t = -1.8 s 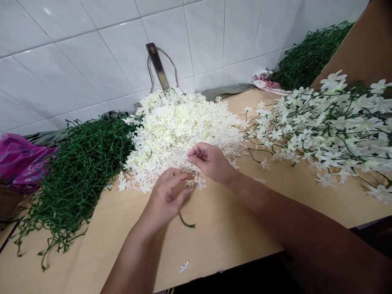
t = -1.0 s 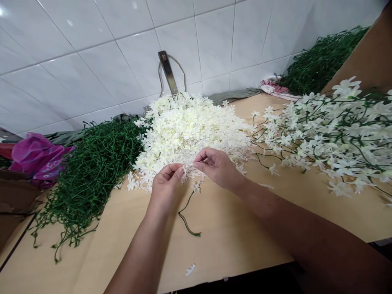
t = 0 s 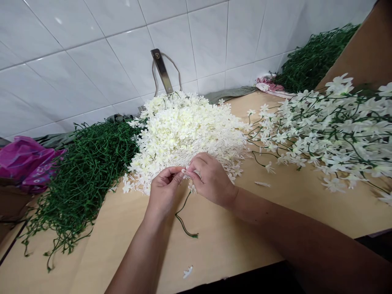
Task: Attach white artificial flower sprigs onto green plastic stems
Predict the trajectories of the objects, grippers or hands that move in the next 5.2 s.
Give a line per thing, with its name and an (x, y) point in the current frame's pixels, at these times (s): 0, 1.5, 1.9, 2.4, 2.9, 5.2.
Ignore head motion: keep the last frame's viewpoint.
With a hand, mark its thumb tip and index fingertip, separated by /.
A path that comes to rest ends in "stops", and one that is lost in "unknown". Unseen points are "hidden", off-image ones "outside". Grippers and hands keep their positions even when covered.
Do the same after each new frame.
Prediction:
white artificial flower sprig: (185, 171) (182, 173) (181, 179) (181, 178) (184, 170) (198, 161)
left hand: (187, 173)/(183, 169) (183, 176)/(180, 174) (184, 180)/(181, 176) (183, 182)/(182, 178) (185, 174)/(181, 177) unknown
right hand: (190, 170)/(190, 176) (179, 180)/(184, 171) (183, 175)/(188, 180) (178, 189)/(184, 176) (181, 174)/(189, 172) (195, 157)/(200, 158)

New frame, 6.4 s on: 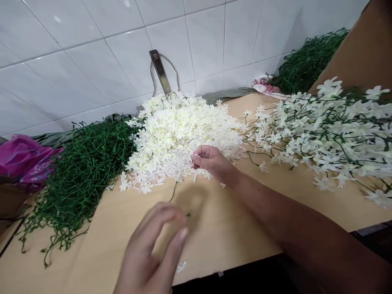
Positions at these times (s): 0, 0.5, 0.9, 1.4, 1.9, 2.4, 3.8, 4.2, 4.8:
green plastic stem: (173, 194) (186, 203) (180, 172) (178, 171) (179, 169) (177, 173) (176, 177) (175, 182) (270, 94)
white artificial flower sprig: (194, 159) (193, 161) (188, 166) (186, 166) (183, 169) (181, 171) (181, 173) (178, 177) (266, 85)
left hand: (167, 239)/(170, 222) (189, 207)/(188, 206) (180, 172)/(182, 170) (179, 169)/(177, 174) (179, 167)/(179, 175) (180, 169)/(180, 181) (180, 172)/(180, 184) (180, 174)/(177, 187) (147, 168)/(154, 166)
right hand: (190, 158)/(195, 159) (189, 161)/(194, 161) (188, 164)/(191, 165) (183, 168)/(189, 167) (181, 168)/(187, 168) (179, 172)/(186, 172) (178, 174)/(184, 173) (171, 183)/(183, 175) (261, 88)/(267, 84)

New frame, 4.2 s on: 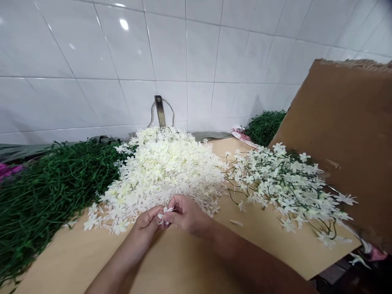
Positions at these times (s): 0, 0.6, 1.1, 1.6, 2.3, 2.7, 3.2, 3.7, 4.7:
green plastic stem: (162, 220) (244, 150) hidden hidden hidden hidden hidden hidden hidden
white artificial flower sprig: (165, 215) (241, 144) hidden hidden hidden hidden hidden hidden hidden
white artificial flower sprig: hidden hidden hidden hidden (128, 188) (148, 195) (157, 197) (155, 198) (155, 199)
left hand: (167, 212)/(161, 227) (133, 202)/(140, 200) (127, 201)/(133, 198) (131, 199)/(132, 189) (130, 187)/(131, 186) (145, 196)/(144, 193) (155, 198)/(155, 193) (156, 199)/(157, 192) (158, 200)/(154, 201)
right hand: (158, 222)/(170, 212) (238, 145)/(242, 143) (171, 210)/(167, 206) (171, 198)/(169, 201) (171, 187)/(172, 188) (167, 187)/(173, 186) (163, 192)/(164, 193) (160, 200)/(160, 202) (153, 202)/(160, 193)

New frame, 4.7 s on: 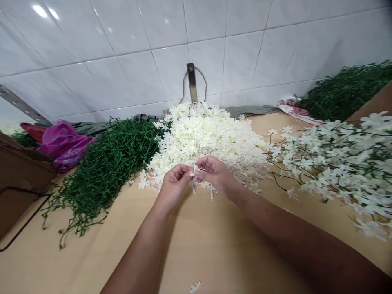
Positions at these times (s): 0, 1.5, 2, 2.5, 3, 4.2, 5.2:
white artificial flower sprig: (194, 171) (206, 166) (206, 166) (205, 172) (205, 168) (202, 176) (198, 179)
green plastic stem: hidden (141, 147) (106, 125) (199, 181) (188, 190) (197, 183) (195, 185)
left hand: (197, 172)/(193, 173) (143, 146)/(143, 146) (105, 123)/(102, 125) (202, 182)/(197, 180) (195, 174)/(197, 178) (200, 183)/(195, 195) (199, 182)/(192, 192)
right hand: (193, 174)/(198, 166) (197, 170)/(202, 170) (197, 169)/(203, 168) (200, 174)/(203, 171) (203, 169)/(205, 169) (199, 179)/(203, 178) (195, 182)/(199, 182)

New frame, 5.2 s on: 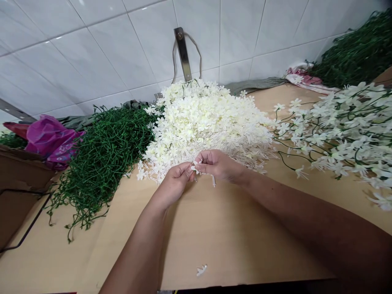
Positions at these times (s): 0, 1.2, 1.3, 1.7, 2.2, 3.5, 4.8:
white artificial flower sprig: (196, 167) (206, 147) (206, 146) (197, 168) (113, 254) (207, 242) (207, 242)
green plastic stem: (193, 173) (178, 162) (180, 153) (174, 169) (144, 208) (192, 206) (192, 206)
white artificial flower sprig: hidden hidden hidden hidden hidden (173, 148) (193, 160)
left hand: (197, 169)/(191, 180) (157, 151)/(155, 158) (173, 157)/(173, 171) (159, 149)/(166, 151) (159, 165)/(169, 164) (176, 150)/(173, 151) (193, 156)/(190, 160)
right hand: (193, 170)/(198, 169) (200, 150)/(205, 148) (201, 147)/(206, 146) (193, 172)/(197, 169) (216, 187)/(204, 186) (201, 152)/(199, 155) (199, 156)/(200, 157)

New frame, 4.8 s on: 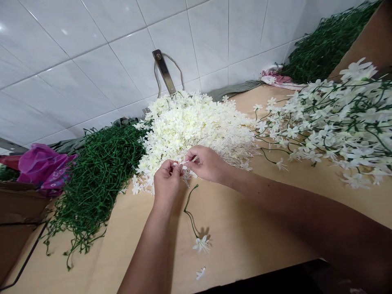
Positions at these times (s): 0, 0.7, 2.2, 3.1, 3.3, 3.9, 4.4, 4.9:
left hand: (182, 164)/(180, 168) (188, 168)/(188, 176) (186, 167)/(187, 173) (184, 166)/(184, 175) (184, 166)/(185, 175) (184, 170)/(185, 178) (181, 166)/(184, 170) (185, 167)/(184, 168)

